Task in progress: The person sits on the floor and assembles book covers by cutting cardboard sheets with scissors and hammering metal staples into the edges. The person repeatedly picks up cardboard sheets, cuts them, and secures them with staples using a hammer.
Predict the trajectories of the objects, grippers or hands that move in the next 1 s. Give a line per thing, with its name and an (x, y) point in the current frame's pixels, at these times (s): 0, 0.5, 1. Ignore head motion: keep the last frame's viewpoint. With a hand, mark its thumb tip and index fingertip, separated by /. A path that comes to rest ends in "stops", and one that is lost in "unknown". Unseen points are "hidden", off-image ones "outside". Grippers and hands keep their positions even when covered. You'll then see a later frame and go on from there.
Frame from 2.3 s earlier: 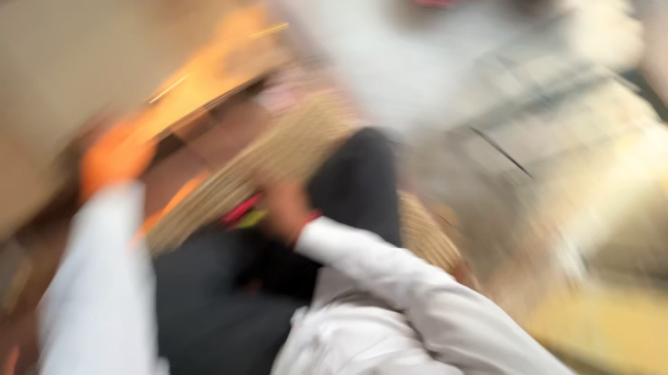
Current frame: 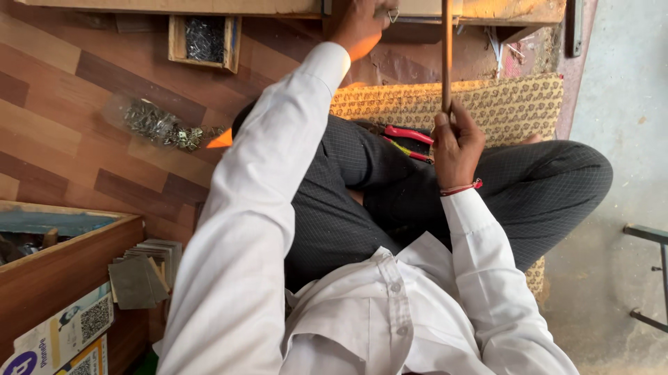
small wooden-handled hammer: (447, 52) (436, 65) (438, 68)
cardboard sheet with metal hanger: hidden (415, 19) (393, 21)
right hand: (439, 114)/(444, 95) (431, 122)/(430, 108) (436, 122)/(425, 113)

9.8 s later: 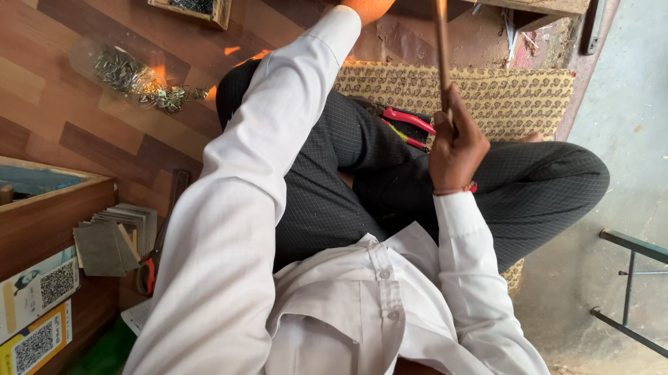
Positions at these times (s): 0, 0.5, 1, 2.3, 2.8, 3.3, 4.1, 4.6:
small wooden-handled hammer: (443, 47) (476, 51) (494, 37) (503, 78) (503, 78) (503, 78) (455, 61) (438, 42)
right hand: (445, 108)/(460, 81) (454, 121)/(466, 87) (475, 80)/(486, 60) unknown

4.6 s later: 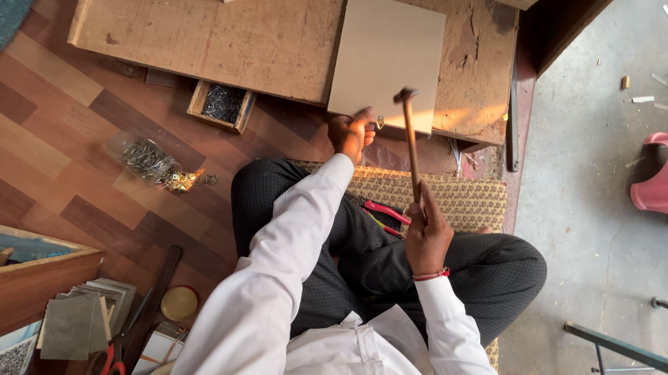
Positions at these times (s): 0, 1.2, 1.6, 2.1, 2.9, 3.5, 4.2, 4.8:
small wooden-handled hammer: (412, 156) (412, 156) (456, 154) (451, 165) (415, 164) (412, 143) (421, 138) (398, 155)
cardboard sheet with metal hanger: (388, 63) (388, 60) (389, 61) (411, 41) (401, 54) (398, 52) stops
left hand: (370, 108)/(368, 120) (370, 107)/(368, 117) (372, 110)/(366, 121) (375, 103)/(380, 95) (362, 89)/(337, 66) (365, 92)/(337, 67) (366, 94)/(336, 71) (364, 91)/(335, 65)
right hand: (416, 207)/(425, 185) (410, 205)/(419, 186) (447, 186)/(446, 171) (446, 185)/(442, 175) (416, 210)/(428, 190) (416, 192)/(423, 171) (419, 192)/(430, 171) (405, 195)/(409, 172)

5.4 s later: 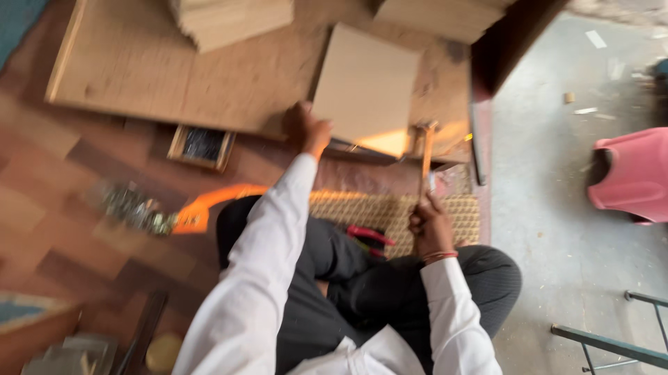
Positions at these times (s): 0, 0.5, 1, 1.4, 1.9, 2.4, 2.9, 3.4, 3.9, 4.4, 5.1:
small wooden-handled hammer: (425, 175) (397, 181) (397, 181) (397, 181) (397, 181) (440, 138) (436, 137) (434, 139) (433, 136) (441, 139) (441, 139)
cardboard sheet with metal hanger: (365, 90) (387, 98) (424, 51) outside hidden hidden hidden hidden hidden hidden hidden
plain cardboard sheet: hidden outside outside outside outside outside outside outside outside (287, 26) (391, 118)
left hand: (330, 122)/(310, 107) (351, 125)/(351, 118) (397, 115)/(387, 88) outside (346, 64)/(335, 55) (243, 0)/outside (241, 16)/outside outside outside (289, 91)/(282, 80) (406, 132)/(398, 56)
right hand: (421, 203)/(424, 190) (418, 200)/(430, 194) (425, 189)/(431, 178) (456, 158)/(453, 151) (385, 197)/(391, 173) (430, 177)/(425, 163) (421, 167)/(438, 156) (420, 164)/(430, 157) (418, 164)/(424, 157) (418, 162)/(415, 156) (418, 185)/(427, 170)

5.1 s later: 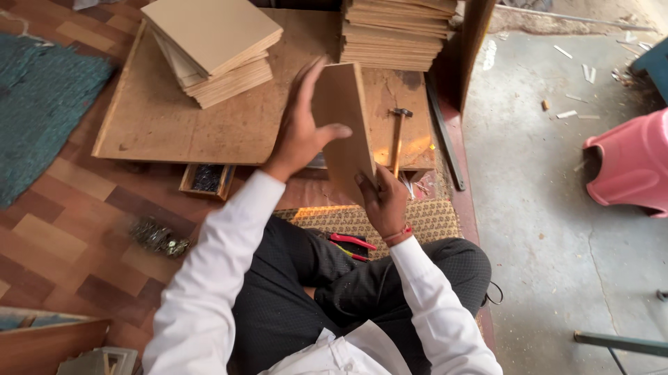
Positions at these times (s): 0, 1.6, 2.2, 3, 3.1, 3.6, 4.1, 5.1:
plain cardboard sheet: (343, 130) (335, 116) (325, 95) (329, 93) (333, 96) (335, 96) (333, 102) (336, 102)
large metal scissors: (492, 295) (499, 286) (373, 156) (355, 138) (354, 132) (359, 134) (348, 124) (345, 106)
left hand: (341, 133)/(317, 76) (332, 97)/(327, 73) (319, 70)/(312, 50) (323, 71)/(312, 31) (325, 75)/(314, 27) (330, 79)/outside (332, 84)/(318, 9) (348, 94)/(338, 23)
right hand: (360, 176)/(367, 162) (487, 290)/(506, 304) (366, 189)/(392, 166) (352, 177)/(379, 150) (349, 169)/(376, 148) (348, 168)/(378, 149) (339, 155)/(370, 149) (339, 135)/(373, 129)

